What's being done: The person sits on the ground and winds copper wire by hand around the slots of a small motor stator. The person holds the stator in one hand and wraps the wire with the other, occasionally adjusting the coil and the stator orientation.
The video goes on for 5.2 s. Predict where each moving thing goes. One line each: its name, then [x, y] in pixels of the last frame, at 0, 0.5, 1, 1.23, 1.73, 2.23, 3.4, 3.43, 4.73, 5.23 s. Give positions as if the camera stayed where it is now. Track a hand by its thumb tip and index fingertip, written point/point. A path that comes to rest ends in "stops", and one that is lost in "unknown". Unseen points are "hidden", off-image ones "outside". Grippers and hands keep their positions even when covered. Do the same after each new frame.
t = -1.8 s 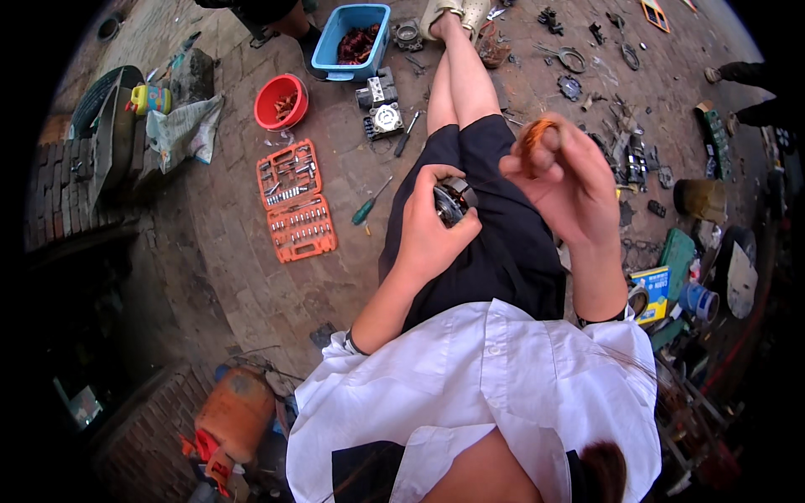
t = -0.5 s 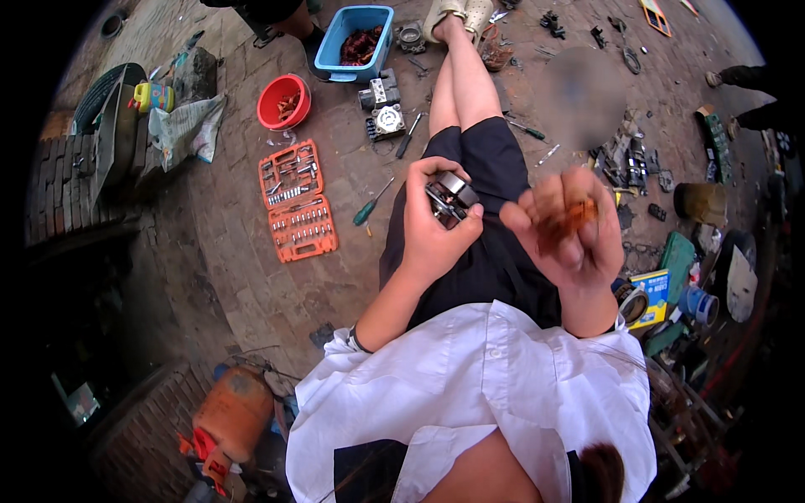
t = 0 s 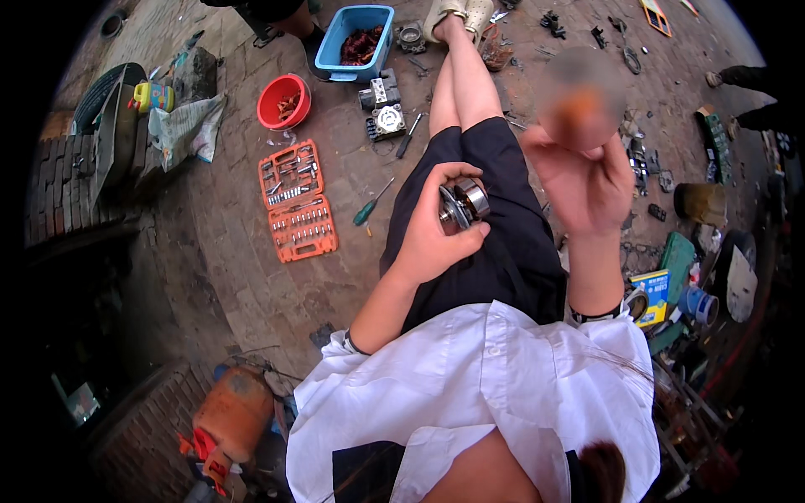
small metal motor stator: [463, 204] [461, 190] [450, 189] [448, 191] [456, 192] [477, 226] [468, 206] [473, 209] [473, 202] [486, 209]
coil of copper wire: [577, 108] [540, 243] [572, 259] [554, 271] [503, 303] [596, 125] [599, 382] [610, 375] [694, 305] [642, 420]
left hand: [486, 223]/[476, 176] [488, 202]/[469, 166] [464, 213]/[470, 172] [460, 217]/[465, 174] [480, 209]/[470, 166] [506, 253]/[493, 202] [484, 218]/[478, 193] [487, 221]/[482, 195] [469, 180]/[481, 187] [503, 227]/[497, 198]
right hand: [613, 121]/[596, 120] [583, 227]/[546, 252] [611, 240]/[587, 267] [599, 249]/[569, 279] [546, 286]/[509, 313] [647, 123]/[596, 106] [616, 402]/[606, 385] [626, 403]/[623, 375] [698, 320]/[702, 303] [679, 410]/[650, 415]

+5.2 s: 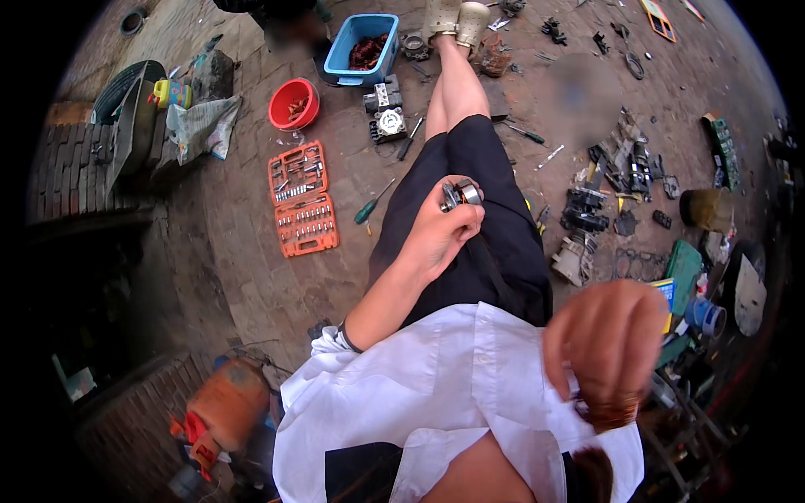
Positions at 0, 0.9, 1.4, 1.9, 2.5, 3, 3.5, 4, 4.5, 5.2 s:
small metal motor stator: [462, 196] [486, 238] [443, 178] [476, 201] [479, 206] [471, 190] [472, 198] [481, 206] [476, 209] [450, 180]
coil of copper wire: [609, 410] [682, 85] [675, 382] [762, 231] [766, 236] [712, 399] [750, 299] [783, 216] [772, 223] [687, 300]
left hand: [478, 213]/[474, 186] [503, 266]/[504, 232] [461, 170]/[452, 168] [500, 224]/[487, 190] [490, 222]/[488, 186] [484, 208]/[487, 183] [487, 219]/[487, 181] [506, 225]/[496, 190] [470, 205]/[487, 194] [461, 184]/[461, 171]
right hand: [656, 399]/[620, 406] [693, 104]/[699, 98] [687, 374]/[679, 379] [760, 290]/[766, 267] [760, 299]/[767, 272] [711, 386]/[724, 384] [718, 373]/[754, 316] [783, 264]/[783, 279] [772, 251]/[777, 252] [716, 327]/[678, 300]

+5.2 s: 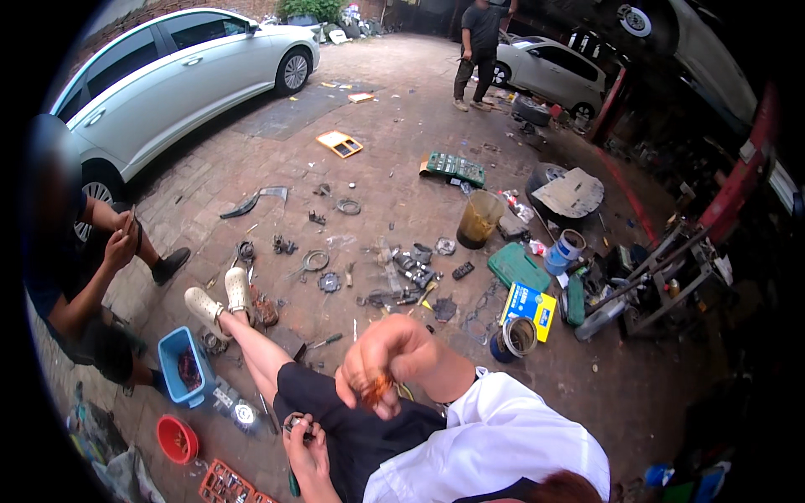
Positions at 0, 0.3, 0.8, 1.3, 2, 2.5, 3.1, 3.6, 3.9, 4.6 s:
small metal motor stator: [297, 426] [299, 421] [292, 429] [295, 434] [292, 441] [265, 452] [276, 447] [281, 446] [294, 444] [280, 444]
coil of copper wire: [375, 389] [359, 364] [467, 285] [251, 261] [215, 339] [355, 405] [277, 397] [293, 410] [302, 454] [323, 451]
left hand: [303, 423]/[297, 415] [304, 427]/[297, 412] [302, 439]/[291, 413] [316, 435]/[293, 419] [313, 445]/[290, 425] [285, 450]/[253, 436] [294, 450]/[274, 429] [296, 442]/[270, 431] [313, 438]/[284, 428] [300, 440]/[268, 427]
right hand: [411, 370]/[381, 389] [394, 356]/[366, 377] [502, 341]/[483, 289] [288, 305]/[252, 273] [269, 399]/[218, 332] [362, 429]/[366, 406] [303, 408]/[280, 402] [307, 412]/[305, 410] [317, 454]/[310, 450] [336, 453]/[329, 449]

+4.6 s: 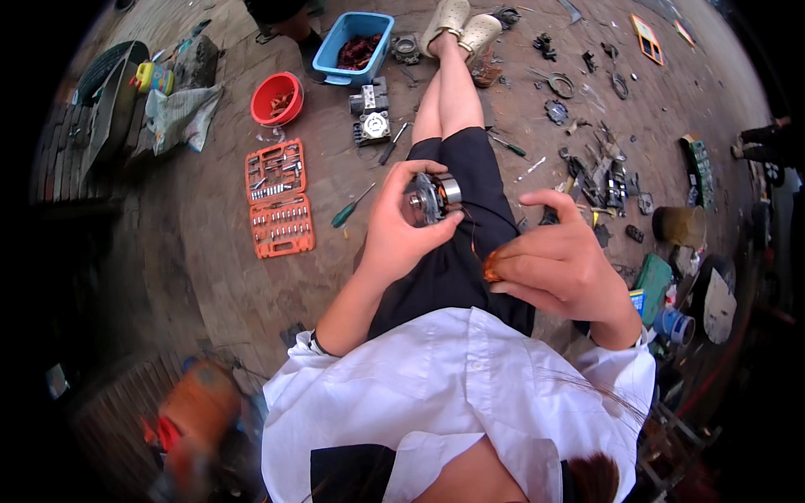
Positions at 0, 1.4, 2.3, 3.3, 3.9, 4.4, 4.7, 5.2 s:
small metal motor stator: [431, 197] [442, 214] [447, 225] [461, 232] [420, 200] [409, 139] [439, 166] [462, 216]
coil of copper wire: [493, 265] [491, 156] [580, 91] [576, 114] [611, 206] [547, 247] [494, 277] [583, 114]
left hand: [458, 217]/[440, 171] [462, 227]/[452, 185] [461, 257]/[463, 211] [476, 249]/[471, 203] [447, 216]/[422, 174] [433, 149]/[415, 128] [457, 187]/[440, 147] [469, 247]/[480, 192]
right hand: [501, 281]/[506, 273] [497, 174]/[489, 176] [577, 104]/[575, 102] [575, 121]/[574, 119] [606, 217]/[608, 214] [448, 275]/[454, 270] [487, 289]/[494, 281] [606, 110]/[591, 113]

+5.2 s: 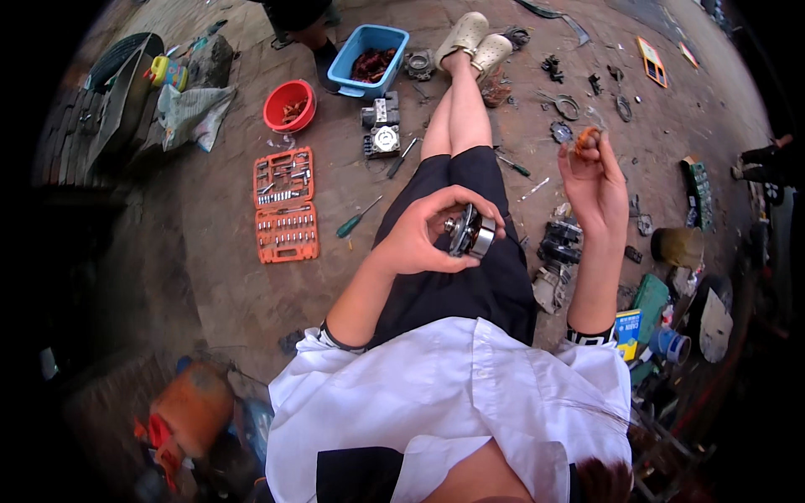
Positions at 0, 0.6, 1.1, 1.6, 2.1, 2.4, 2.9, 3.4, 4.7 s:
small metal motor stator: [469, 233] [448, 180] [473, 213] [447, 199] [463, 207] [460, 248] [449, 252] [443, 196] [379, 200]
coil of copper wire: [586, 138] [484, 336] [588, 193] [627, 160] [613, 266] [648, 111] [655, 155] [638, 275] [543, 165]
left hand: [475, 263]/[487, 211] [461, 192]/[455, 170] [483, 237]/[481, 199] [464, 222]/[456, 178] [473, 219]/[468, 191] [471, 275]/[477, 230] [451, 284]/[469, 237] [455, 206]/[440, 185] [387, 223]/[392, 192]
right hand: [608, 135]/[594, 137] [490, 349]/[492, 338] [621, 196]/[598, 206] [643, 166]/[636, 165] [634, 257]/[624, 260] [659, 122]/[663, 119] [666, 166]/[669, 166] [680, 276]/[640, 281] [534, 179]/[546, 167]

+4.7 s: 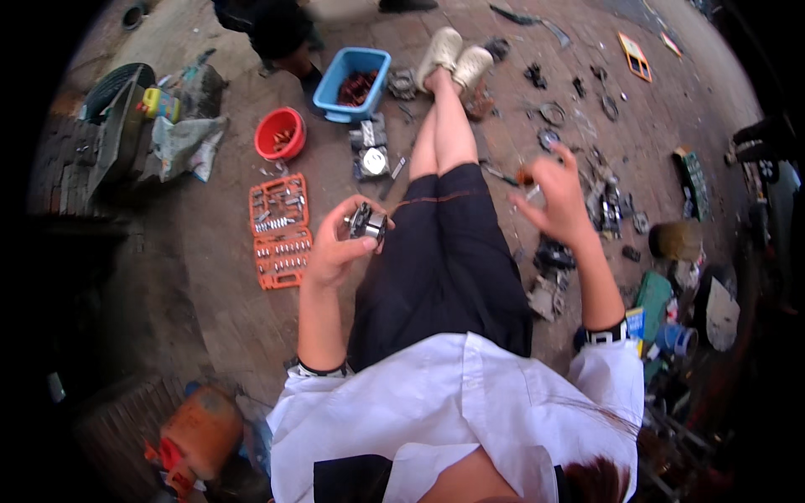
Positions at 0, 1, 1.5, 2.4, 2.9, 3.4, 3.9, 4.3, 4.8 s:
small metal motor stator: [366, 224] [404, 235] [400, 236] [417, 240] [420, 231] [420, 237] [421, 239] [423, 230] [446, 234]
coil of copper wire: [526, 176] [475, 194] [463, 282] [470, 225] [452, 206] [447, 220] [451, 232] [457, 224] [475, 220]
left hand: [374, 245]/[379, 214] [419, 257]/[416, 230] [413, 254]/[409, 231] [434, 256]/[426, 239] [442, 255]/[429, 222] [441, 258]/[428, 223] [442, 256]/[427, 219] [444, 240]/[427, 214] [445, 240]/[450, 209]
right hand: [518, 190]/[529, 177] [464, 230]/[479, 192] [462, 281]/[467, 285] [518, 252]/[466, 218] [460, 238]/[453, 204] [458, 236]/[456, 224] [453, 248]/[460, 240] [451, 240]/[461, 227] [472, 230]/[474, 216]

